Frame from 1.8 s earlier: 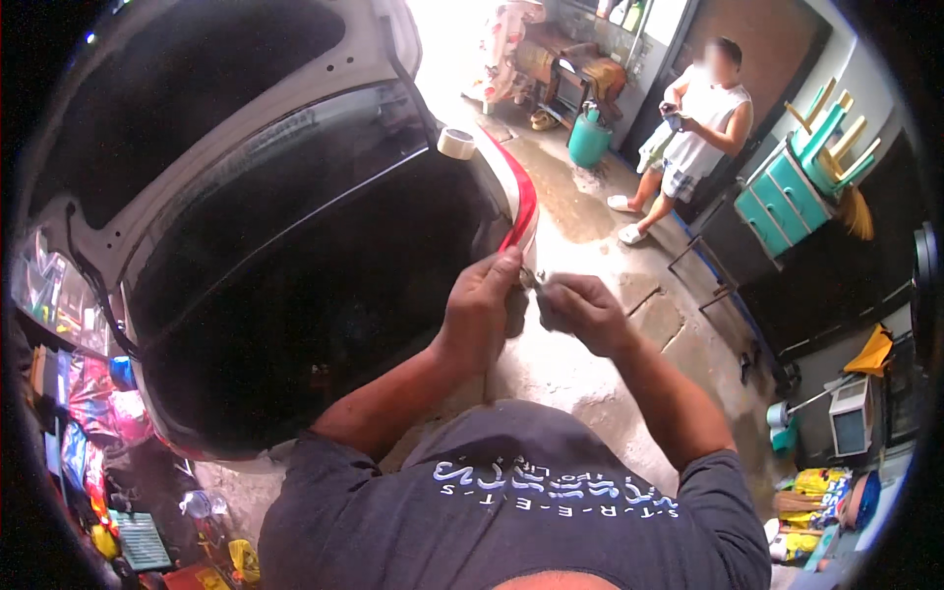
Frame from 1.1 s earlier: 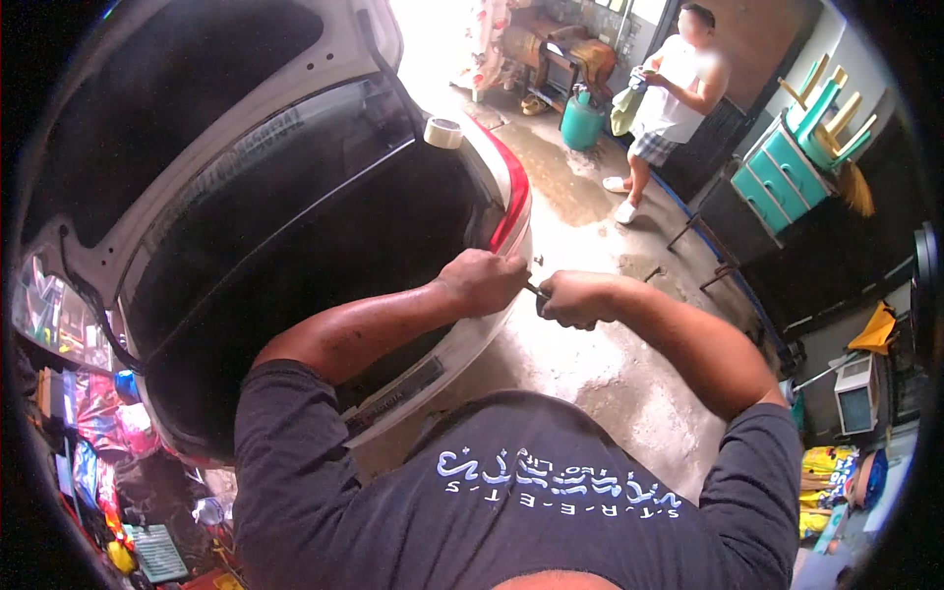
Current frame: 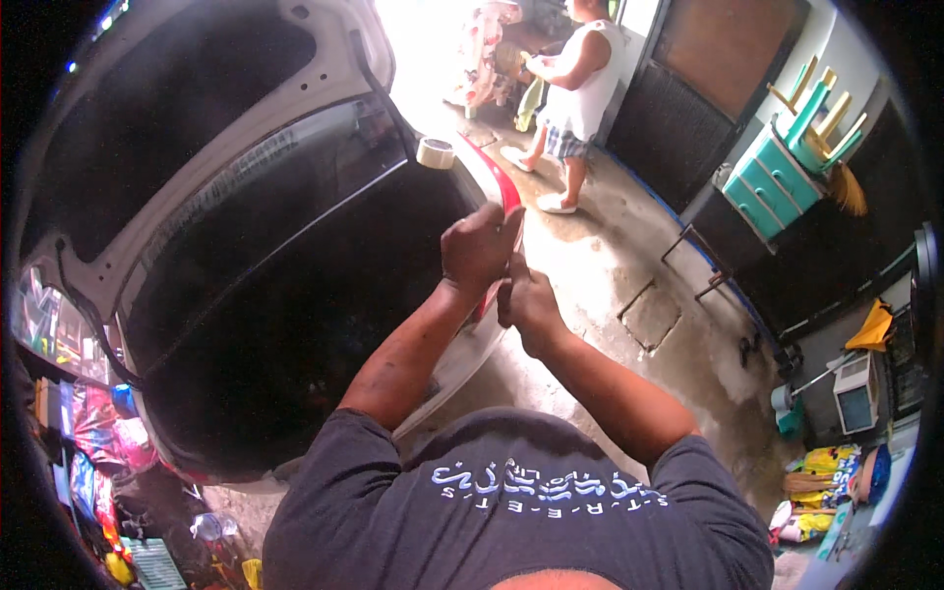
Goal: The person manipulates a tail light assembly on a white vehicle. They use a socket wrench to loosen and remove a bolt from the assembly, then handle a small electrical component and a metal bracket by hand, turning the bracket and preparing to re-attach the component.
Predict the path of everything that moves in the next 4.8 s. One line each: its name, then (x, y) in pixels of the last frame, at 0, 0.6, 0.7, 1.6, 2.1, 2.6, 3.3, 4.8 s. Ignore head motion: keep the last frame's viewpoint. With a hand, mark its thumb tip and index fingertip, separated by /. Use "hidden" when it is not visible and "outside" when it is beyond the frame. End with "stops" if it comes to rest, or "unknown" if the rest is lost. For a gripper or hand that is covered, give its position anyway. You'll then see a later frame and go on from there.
L-shaped metal socket wrench: hidden hidden (518, 358) (506, 362) (500, 365) (475, 337) hidden (488, 292)
small open-end wrench: hidden (550, 338) (553, 345) (541, 284) (550, 270) (513, 273) (529, 309) (556, 256)
left hand: (516, 209)/(498, 225) (540, 348)/(521, 351) (538, 364)/(516, 360) (526, 273)/(512, 281) (555, 274)/(546, 300) (503, 240)/(505, 269) (516, 299)/(505, 292) (494, 215)/(506, 234)
right hand: (506, 260)/(496, 278) (586, 326)/(579, 323) (578, 329)/(576, 333) (560, 265)/(553, 259) (542, 234)/(536, 255) (518, 276)/(531, 286) (530, 314)/(526, 322) (560, 259)/(548, 255)

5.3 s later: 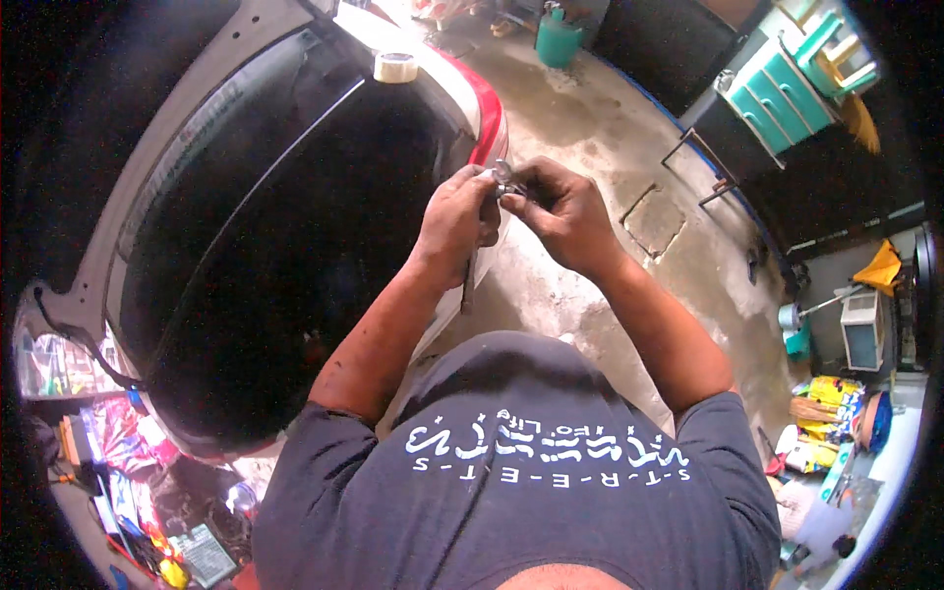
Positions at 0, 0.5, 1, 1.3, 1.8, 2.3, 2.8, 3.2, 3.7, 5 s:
L-shaped metal socket wrench: (470, 273) (447, 278) (459, 315) (464, 329) (470, 350) (479, 361) (476, 357) (480, 349) (484, 359) hidden
small open-end wrench: (513, 187) (549, 185) (527, 233) (519, 256) (520, 279) (515, 284) (517, 280) (523, 285) (521, 280) hidden
small metal bolt: (500, 177) (523, 204) (515, 248) (496, 262) (497, 277) (495, 275) (500, 287) (510, 296) hidden hidden
left hand: (485, 172)/(499, 185) (456, 197)/(468, 209) (476, 230)/(492, 236) (485, 244)/(493, 258) (491, 271)/(500, 276) (495, 282)/(504, 280) (487, 284)/(499, 277) (494, 289)/(506, 286) (494, 258)/(504, 268) (537, 246)/(522, 253)
right hand: (510, 194)/(513, 181) (530, 206)/(520, 191) (522, 250)/(519, 236) (517, 267)/(514, 255) (515, 289)/(511, 275) (512, 296)/(510, 284) (529, 286)/(529, 280) (539, 272)/(535, 265) (522, 279)/(525, 265) (544, 273)/(549, 269)

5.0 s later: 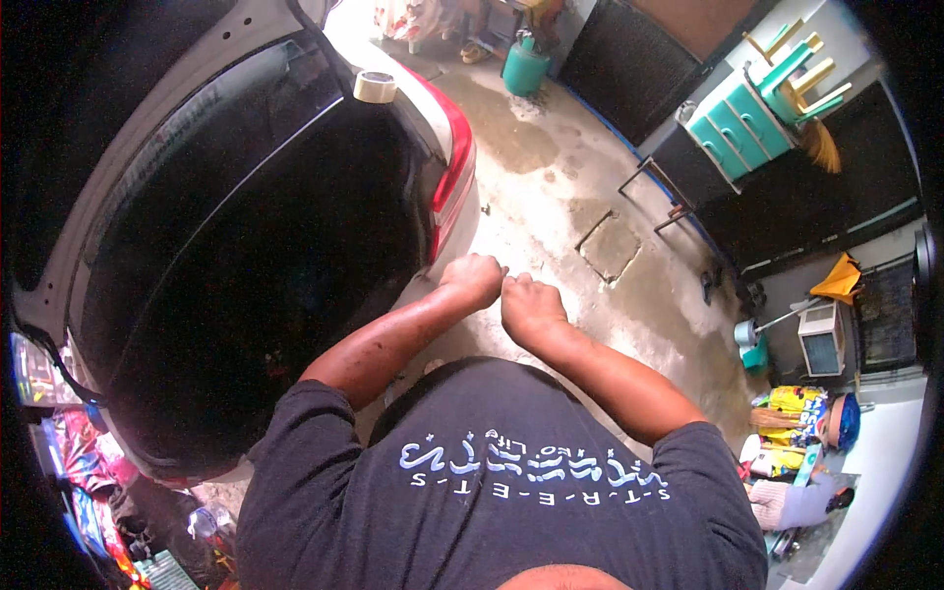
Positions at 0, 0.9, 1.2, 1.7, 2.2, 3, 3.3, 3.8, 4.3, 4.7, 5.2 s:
L-shaped metal socket wrench: hidden (462, 339) (453, 287) hidden hidden (455, 273) hidden hidden hidden hidden (471, 271)
small open-end wrench: hidden hidden hidden (501, 275) hidden hidden hidden (528, 350) (511, 269) (520, 255) (529, 242)
left hand: (506, 269)/(489, 275) (505, 243)/(489, 267) (490, 184)/(477, 202) (493, 267)/(473, 266) (492, 342)/(486, 336) (493, 171)/(481, 181) (499, 224)/(479, 233) (521, 370)/(493, 353) (494, 270)/(480, 278) (517, 279)/(496, 289) (525, 175)/(503, 195)
right hand: (513, 294)/(517, 290) (511, 266)/(504, 296) (489, 233)/(485, 214) (500, 292)/(492, 287) (520, 332)/(529, 328) (488, 223)/(483, 210) (505, 247)/(495, 251) (544, 351)/(534, 357) (514, 277)/(519, 264) (520, 278)/(523, 281) (503, 225)/(494, 215)

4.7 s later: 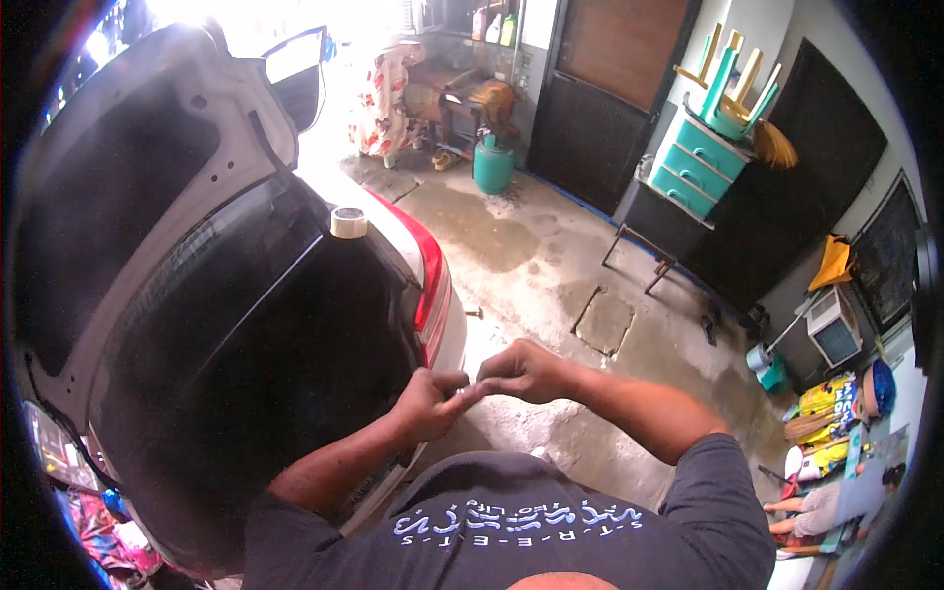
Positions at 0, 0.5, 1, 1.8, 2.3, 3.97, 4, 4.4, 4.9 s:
L-shaped metal socket wrench: hidden (447, 383) (509, 354) (619, 297) (542, 316) (570, 336) (570, 337) (573, 335) (583, 331)
small open-end wrench: (485, 364) (495, 349) (504, 337) (619, 262) hidden (565, 265) (565, 267) (586, 263) (579, 278)
left hand: (480, 386)/(467, 396) (478, 293)/(465, 312) (497, 334)/(484, 341) (612, 213)/(610, 241) (554, 233)/(533, 252) (539, 264)/(554, 281) (539, 265)/(553, 282) (545, 288)/(554, 290) (563, 286)/(569, 286)
right hand: (481, 385)/(488, 387) (469, 339)/(461, 331) (510, 347)/(504, 350) (619, 251)/(622, 270) (550, 269)/(539, 260) (567, 273)/(562, 274) (567, 274)/(563, 275) (577, 273)/(572, 274) (580, 286)/(580, 283)

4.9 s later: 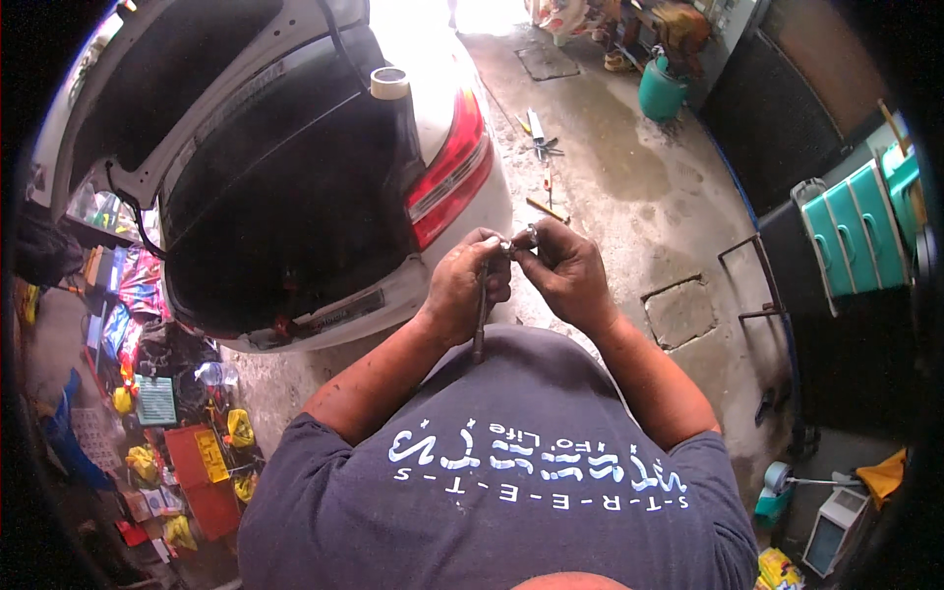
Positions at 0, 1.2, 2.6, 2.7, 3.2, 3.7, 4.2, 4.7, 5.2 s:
L-shaped metal socket wrench: (481, 304) (477, 318) (471, 341) (472, 343) (477, 341) (480, 339) (483, 337) (487, 345) (481, 329)
small open-end wrench: (528, 237) (516, 269) (516, 273) (511, 279) (511, 289) (514, 277) (516, 267) (566, 277) (494, 229)
left hand: (492, 236)/(506, 240) (487, 246)/(503, 254) (504, 244)/(501, 264) (507, 243)/(504, 263) (508, 239)/(514, 252) (521, 252)/(509, 261) (509, 230)/(521, 262) (565, 258)/(556, 285) (496, 212)/(500, 221)
right hand: (522, 249)/(524, 245) (530, 276)/(517, 256) (522, 267)/(520, 290) (518, 270)/(510, 291) (522, 269)/(505, 293) (526, 265)/(515, 290) (527, 267)/(524, 285) (576, 278)/(587, 256) (499, 267)/(508, 245)

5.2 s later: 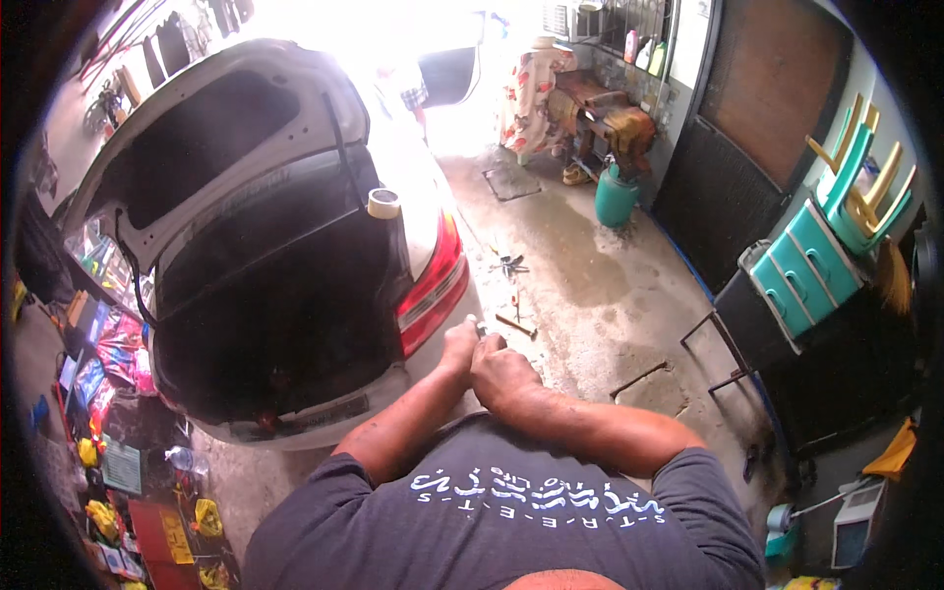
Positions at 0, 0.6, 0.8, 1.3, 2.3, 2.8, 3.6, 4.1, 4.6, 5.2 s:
L-shaped metal socket wrench: (472, 412) (466, 397) (445, 397) (447, 368) (453, 373) (437, 394) (431, 377) (421, 390) (406, 382) (402, 401)
small open-end wrench: (481, 330) (502, 344) (497, 356) (461, 318) (467, 306) (492, 307) (469, 326) (467, 328) (465, 328) hidden
left hand: (480, 319)/(484, 327) (491, 323)/(492, 339) (489, 346)/(491, 362) (442, 297)/(445, 311) (450, 293)/(456, 308) (477, 308)/(473, 325) (449, 300)/(453, 317) (447, 319)/(448, 334) (441, 314)/(436, 330) (436, 326)/(436, 337)
right hand: (485, 361)/(492, 344) (516, 356)/(516, 357) (520, 344)/(520, 344) (471, 346)/(475, 344) (488, 316)/(491, 306) (502, 293)/(500, 289) (487, 326)/(488, 329) (466, 308)/(470, 303) (483, 321)/(481, 320) (454, 307)/(457, 300)

